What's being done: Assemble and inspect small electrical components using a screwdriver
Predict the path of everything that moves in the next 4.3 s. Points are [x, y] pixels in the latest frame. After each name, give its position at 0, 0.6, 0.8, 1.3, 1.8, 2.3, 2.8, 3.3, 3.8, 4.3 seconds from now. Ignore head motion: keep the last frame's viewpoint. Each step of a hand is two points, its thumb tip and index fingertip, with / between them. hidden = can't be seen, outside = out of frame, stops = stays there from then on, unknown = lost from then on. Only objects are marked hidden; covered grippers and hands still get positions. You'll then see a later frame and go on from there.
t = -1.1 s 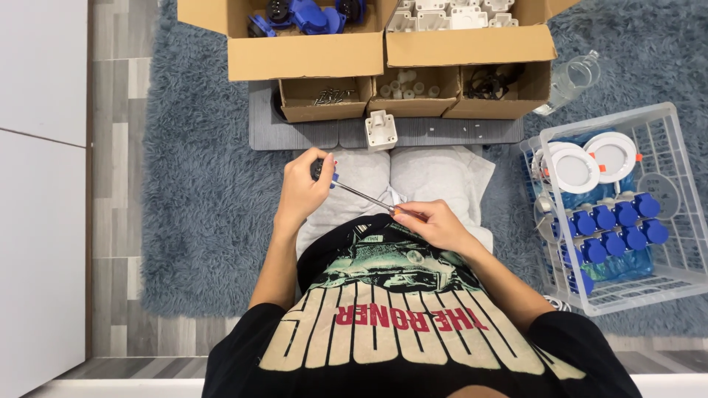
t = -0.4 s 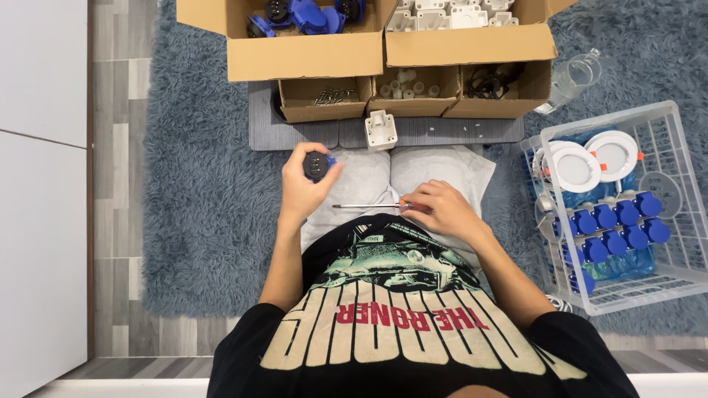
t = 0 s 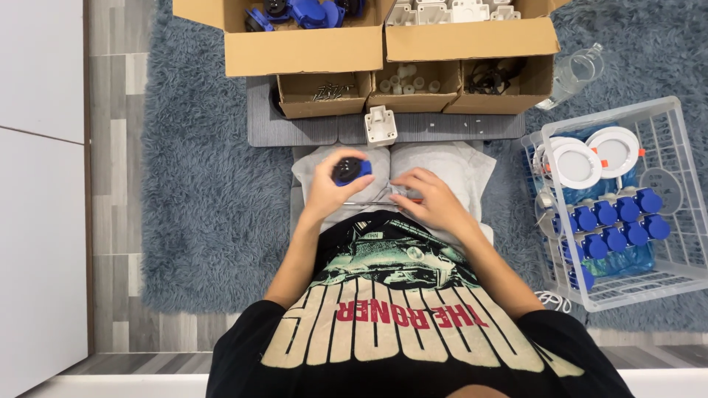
blue and black socket with hinged lid: [351, 170] [383, 185] [384, 191] [388, 196] [385, 195] [384, 194] [385, 198] [382, 196] [381, 190] [387, 195]
left hand: [375, 182]/[367, 159] [381, 168]/[400, 175] [372, 166]/[393, 176] [371, 172]/[388, 202] [379, 173]/[398, 184] [372, 170]/[388, 171] [369, 172]/[386, 188] [365, 169]/[386, 181] [371, 173]/[390, 180] [370, 171]/[389, 189]
right hand: [393, 199]/[392, 186] [373, 197]/[384, 164] [376, 205]/[384, 170] [417, 186]/[396, 186] [374, 201]/[382, 173] [376, 208]/[387, 173] [410, 197]/[395, 182] [376, 216]/[385, 179] [369, 201]/[383, 171] [416, 194]/[395, 179]

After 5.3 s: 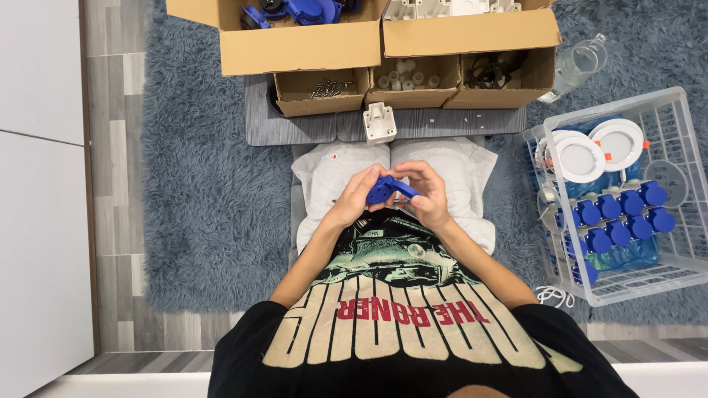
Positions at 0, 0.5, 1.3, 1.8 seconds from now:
blue and black socket with hinged lid: [387, 190] [387, 190] [386, 174] [389, 179]
left hand: [374, 169]/[391, 180] [374, 168]/[394, 180] [394, 186]/[394, 160] [396, 195]/[398, 164]
right hand: [411, 204]/[396, 166] [408, 205]/[397, 169] [389, 187]/[396, 157] [392, 182]/[393, 159]

